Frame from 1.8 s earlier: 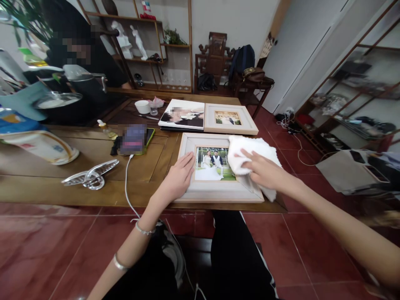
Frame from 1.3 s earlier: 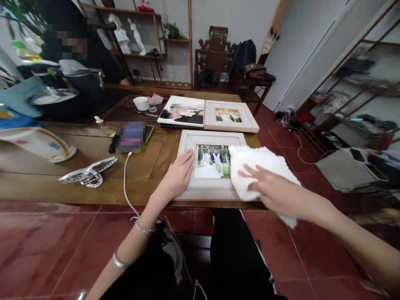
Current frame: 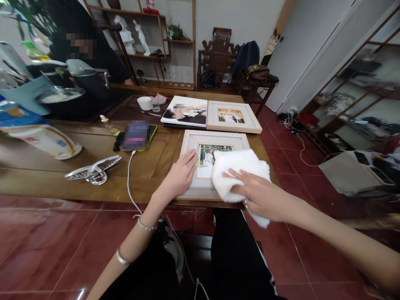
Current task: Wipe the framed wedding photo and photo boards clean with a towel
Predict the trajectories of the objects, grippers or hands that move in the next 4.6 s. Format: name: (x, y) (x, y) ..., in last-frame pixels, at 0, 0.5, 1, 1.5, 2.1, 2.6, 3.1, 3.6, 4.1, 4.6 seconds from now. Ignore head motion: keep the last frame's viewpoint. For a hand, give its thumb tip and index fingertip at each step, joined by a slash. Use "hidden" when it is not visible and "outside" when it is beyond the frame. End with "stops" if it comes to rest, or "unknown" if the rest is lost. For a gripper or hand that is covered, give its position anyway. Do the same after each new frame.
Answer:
white towel: (241, 177) (235, 147) (232, 165) (226, 167) (216, 136) (234, 136) (263, 165) (256, 155) (270, 184) (223, 177)
right hand: (250, 197)/(228, 193) (234, 163)/(218, 161) (233, 180)/(213, 176) (225, 185)/(209, 185) (213, 150)/(197, 144) (237, 146)/(223, 150) (270, 180)/(255, 186) (257, 165)/(240, 165) (275, 201)/(251, 205) (215, 201)/(203, 195)

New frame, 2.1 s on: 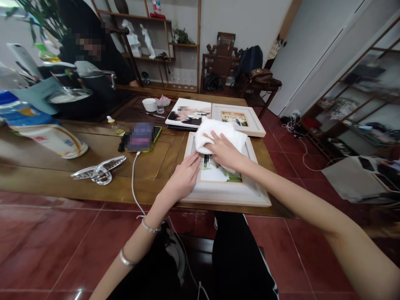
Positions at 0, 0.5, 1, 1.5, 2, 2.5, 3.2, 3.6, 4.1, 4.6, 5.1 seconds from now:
white towel: (220, 138) (238, 139) (267, 169) (260, 158) (274, 188) (227, 180) (230, 146) (222, 173) (259, 169) (252, 158) (246, 151)
left hand: (199, 168)/(203, 158) (199, 168)/(203, 158) (199, 167)/(203, 158) (200, 168)/(203, 159) (199, 167)/(203, 159) (198, 166)/(204, 157) (201, 165)/(200, 147) (199, 164)/(198, 146) (200, 170)/(203, 157) stops
right hand: (217, 153)/(201, 146) (241, 149)/(227, 153) (274, 184)/(258, 190) (261, 168)/(243, 168) (280, 205)/(255, 210) (219, 204)/(206, 198) (220, 158)/(207, 151) (212, 200)/(203, 195) (265, 188)/(248, 189) (251, 175)/(238, 174) (242, 166)/(227, 158)

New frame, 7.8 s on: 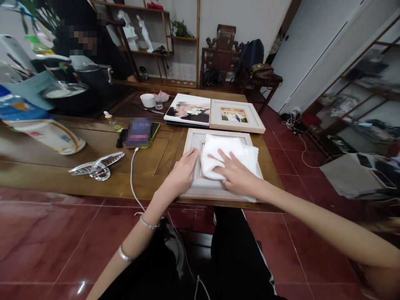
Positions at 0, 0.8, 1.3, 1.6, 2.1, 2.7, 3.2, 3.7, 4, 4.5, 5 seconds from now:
white towel: (230, 161) (241, 136) (266, 178) (255, 160) (250, 162) (250, 117) (248, 187) (241, 137) (249, 175) (242, 155) (246, 177)
right hand: (227, 179)/(209, 172) (243, 149)/(227, 151) (279, 199)/(254, 204) (260, 175)/(236, 171) (252, 178)/(234, 178) (250, 144)/(233, 142) (256, 216)/(232, 210) (236, 151)/(223, 143) (252, 194)/(231, 192) (236, 171)/(222, 161) (244, 200)/(223, 196)

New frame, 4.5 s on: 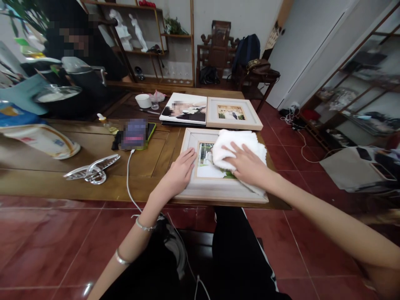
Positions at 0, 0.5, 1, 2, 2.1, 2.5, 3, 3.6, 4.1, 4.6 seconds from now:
white towel: (240, 152) (243, 175) (241, 145) (229, 138) (225, 136) (230, 187) (214, 168) (261, 157) (207, 136) (254, 142)
left hand: (194, 164)/(199, 154) (194, 164)/(198, 154) (194, 164)/(199, 154) (193, 164)/(200, 154) (193, 163)/(199, 154) (192, 162)/(196, 152) (189, 157)/(193, 144) (196, 165)/(200, 153) stops
right hand: (234, 169)/(219, 160) (242, 198)/(221, 195) (233, 157)/(221, 148) (218, 151)/(206, 143) (214, 150)/(203, 143) (228, 210)/(208, 214) (203, 194)/(194, 191) (251, 172)/(243, 171) (194, 146)/(187, 146) (249, 152)/(241, 155)

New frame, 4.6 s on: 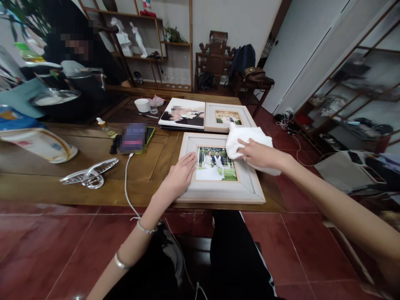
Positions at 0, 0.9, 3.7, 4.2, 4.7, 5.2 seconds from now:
white towel: (251, 147) (234, 153) (254, 176) stops
framed wedding photo, green garden: (216, 164) (216, 164) (241, 97) (270, 100) (262, 101) (276, 91)
framed wedding photo, golden backdrop: (228, 117) (228, 117) (228, 117) (228, 117) (222, 115) (239, 100)
left hand: (195, 167)/(198, 158) (195, 167)/(200, 158) (199, 99)/(204, 100) (222, 128)/(219, 133) (224, 120)/(222, 120) (227, 113)/(225, 109)
right hand: (246, 156)/(239, 159) (237, 172)/(217, 169) (275, 127)/(270, 124) (293, 126)/(294, 121) (290, 122)/(290, 116) (310, 114)/(310, 105)

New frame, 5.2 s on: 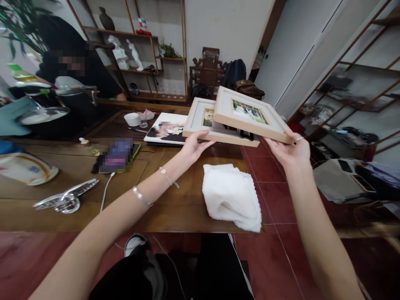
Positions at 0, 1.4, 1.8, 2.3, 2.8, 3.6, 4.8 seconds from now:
white towel: (231, 196) (231, 196) (230, 192) (240, 198) (239, 201) (242, 167) (205, 166)
framed wedding photo, green garden: (250, 113) (215, 130) stops
framed wedding photo, golden backdrop: (216, 122) (175, 184) (172, 183) (170, 183) (170, 184) (185, 182) (176, 190)
left hand: (207, 132)/(205, 129) (141, 219)/(141, 201) (137, 219)/(132, 211) (136, 215)/(131, 211) (140, 213)/(139, 204) (163, 211)/(164, 205) (198, 190)/(197, 188)
right hand: (284, 134)/(284, 124) (235, 145)/(242, 141) (237, 199)/(248, 184) (271, 209)/(265, 207) (244, 220)/(248, 218) (269, 169)/(266, 155) (190, 194)/(194, 163)

